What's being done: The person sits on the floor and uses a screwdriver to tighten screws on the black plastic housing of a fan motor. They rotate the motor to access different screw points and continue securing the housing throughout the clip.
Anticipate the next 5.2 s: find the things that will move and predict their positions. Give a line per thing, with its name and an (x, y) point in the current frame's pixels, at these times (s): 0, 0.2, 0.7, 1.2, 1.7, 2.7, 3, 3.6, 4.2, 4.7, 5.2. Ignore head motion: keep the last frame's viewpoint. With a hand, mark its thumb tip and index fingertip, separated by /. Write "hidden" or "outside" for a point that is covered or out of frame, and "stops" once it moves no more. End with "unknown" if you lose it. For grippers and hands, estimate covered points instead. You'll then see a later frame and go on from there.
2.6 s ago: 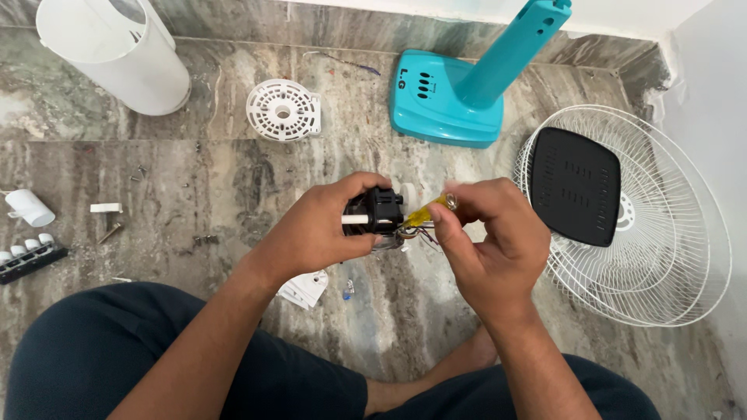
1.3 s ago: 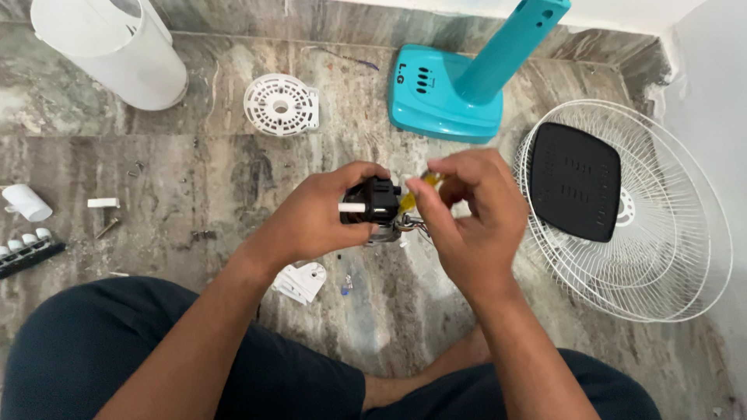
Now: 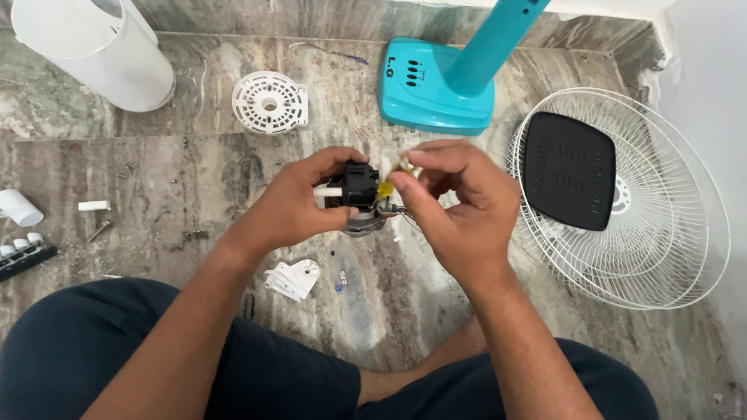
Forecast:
right hand: (400, 176)/(413, 156) (401, 175)/(408, 157) (388, 182)/(395, 161) (384, 182)/(391, 160) (389, 181)/(399, 167) (391, 181)/(392, 158) (394, 173)/(392, 152) (386, 178)/(400, 158) (388, 183)/(381, 148) (378, 185)/(386, 152) (385, 184)/(379, 145)

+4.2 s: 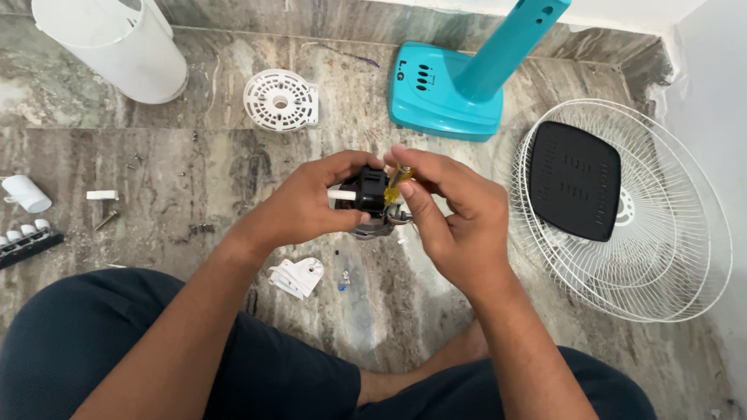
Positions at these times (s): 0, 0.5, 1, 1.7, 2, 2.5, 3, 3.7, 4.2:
right hand: (403, 184)/(399, 149) (393, 186)/(403, 153) (400, 185)/(397, 146) (389, 189)/(405, 156) (395, 188)/(399, 147) (396, 192)/(403, 148) (403, 190)/(401, 142) (402, 183)/(399, 146) (402, 180)/(400, 142)

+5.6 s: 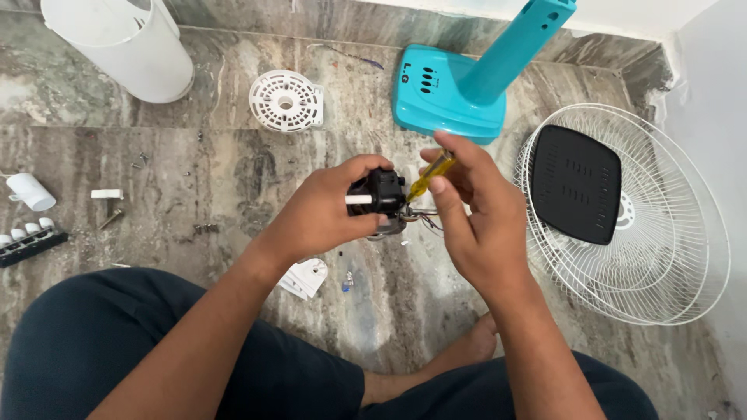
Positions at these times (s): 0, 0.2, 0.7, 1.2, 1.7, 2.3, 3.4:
right hand: (433, 183)/(440, 138) (430, 186)/(437, 146) (428, 183)/(429, 149) (422, 186)/(420, 142) (415, 183)/(414, 145) (402, 186)/(417, 146) (399, 178)/(421, 146)

